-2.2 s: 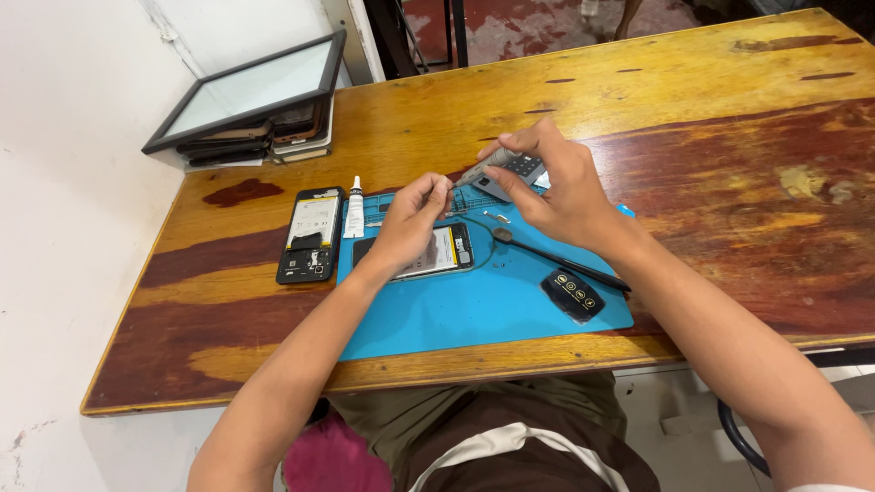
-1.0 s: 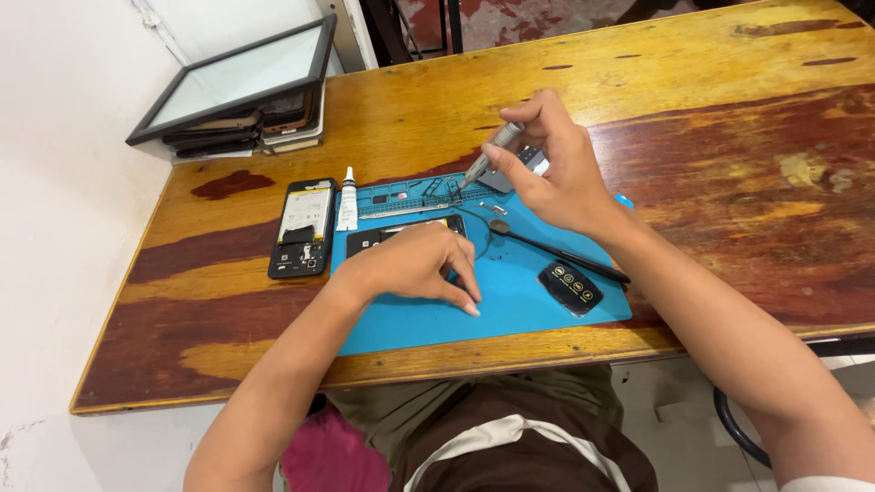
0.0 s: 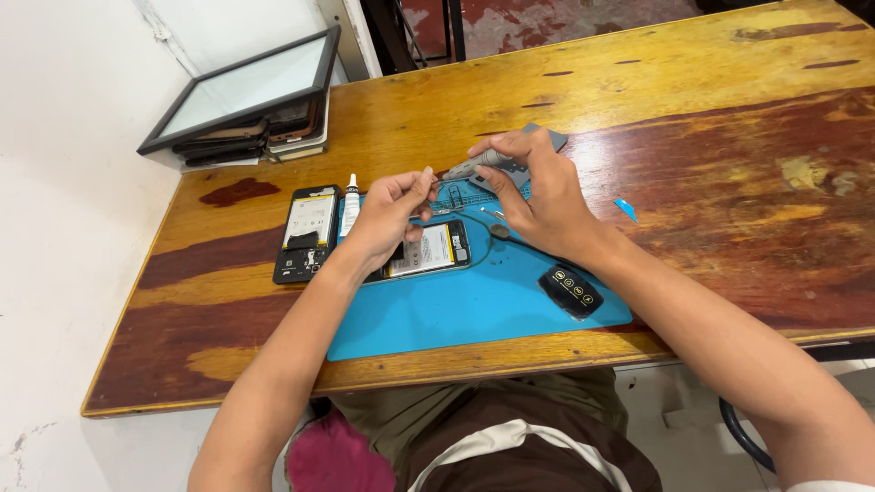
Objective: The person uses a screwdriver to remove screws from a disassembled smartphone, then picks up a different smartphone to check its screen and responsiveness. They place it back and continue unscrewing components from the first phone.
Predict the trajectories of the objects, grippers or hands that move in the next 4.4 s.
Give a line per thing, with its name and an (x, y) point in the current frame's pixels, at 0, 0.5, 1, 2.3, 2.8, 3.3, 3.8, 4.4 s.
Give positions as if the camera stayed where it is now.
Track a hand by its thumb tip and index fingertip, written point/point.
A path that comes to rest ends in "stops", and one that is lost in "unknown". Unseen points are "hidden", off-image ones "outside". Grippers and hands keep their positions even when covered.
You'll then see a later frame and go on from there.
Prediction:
gray precision screwdriver: (474, 164) (473, 165) (474, 166) (461, 191) (457, 193) (456, 193) (502, 144) (497, 148)
left hand: (427, 172)/(435, 197) (431, 172)/(438, 197) (434, 175)/(444, 197) (432, 242)/(460, 229) (439, 239)/(457, 229) (441, 235)/(450, 228) (476, 237)/(473, 231) (471, 243)/(466, 236)
right hand: (482, 170)/(499, 143) (484, 169)/(501, 140) (482, 169)/(501, 141) (463, 197)/(472, 170) (461, 199)/(470, 178) (457, 203)/(467, 178) (499, 151)/(523, 117) (493, 153)/(517, 117)

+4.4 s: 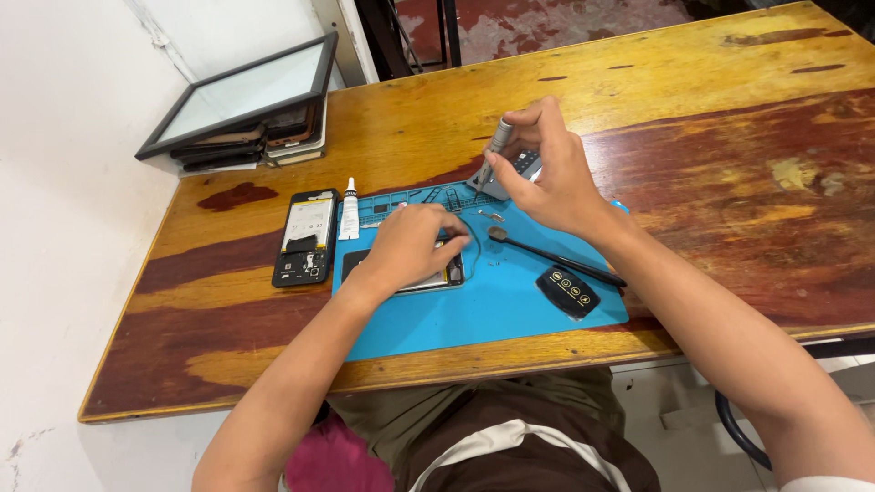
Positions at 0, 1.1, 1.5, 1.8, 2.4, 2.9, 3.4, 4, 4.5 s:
left hand: (468, 245)/(464, 239) (450, 187)/(445, 204) (452, 186)/(448, 216) (452, 179)/(455, 211) (451, 179)/(454, 212) (451, 180)/(456, 212) (451, 181)/(457, 212) (451, 181)/(455, 213) (457, 191)/(455, 219)
right hand: (490, 157)/(512, 121) (499, 156)/(523, 121) (492, 164)/(518, 131) (491, 169)/(519, 139) (488, 172)/(517, 144) stops

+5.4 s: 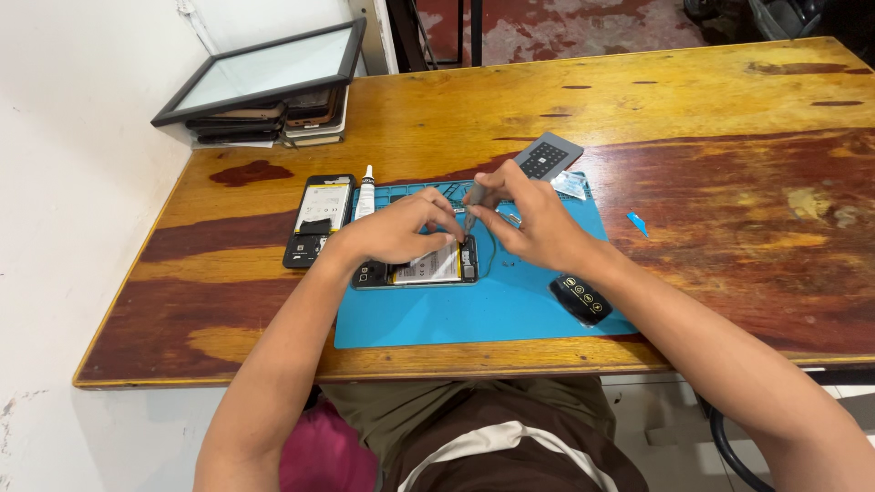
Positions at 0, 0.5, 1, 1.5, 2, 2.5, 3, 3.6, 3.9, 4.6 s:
gray precision screwdriver: (473, 204) (468, 204) (467, 209) (466, 210) (469, 202) (514, 209) (506, 191) (499, 186) stops
left hand: (448, 244)/(459, 240) (443, 237)/(457, 227) (442, 238)/(455, 224) (443, 239)/(457, 226) (443, 243)/(458, 229) (455, 242)/(458, 225) (478, 263)/(481, 239) (486, 256)/(481, 245) stops
right hand: (474, 212)/(484, 186) (479, 221)/(485, 195) (469, 228)/(480, 206) (473, 229)/(479, 201) (469, 218)/(487, 192) (510, 213)/(506, 179) (500, 197)/(509, 162) (496, 190)/(512, 157) (495, 193)/(512, 161) (495, 196)/(512, 166)

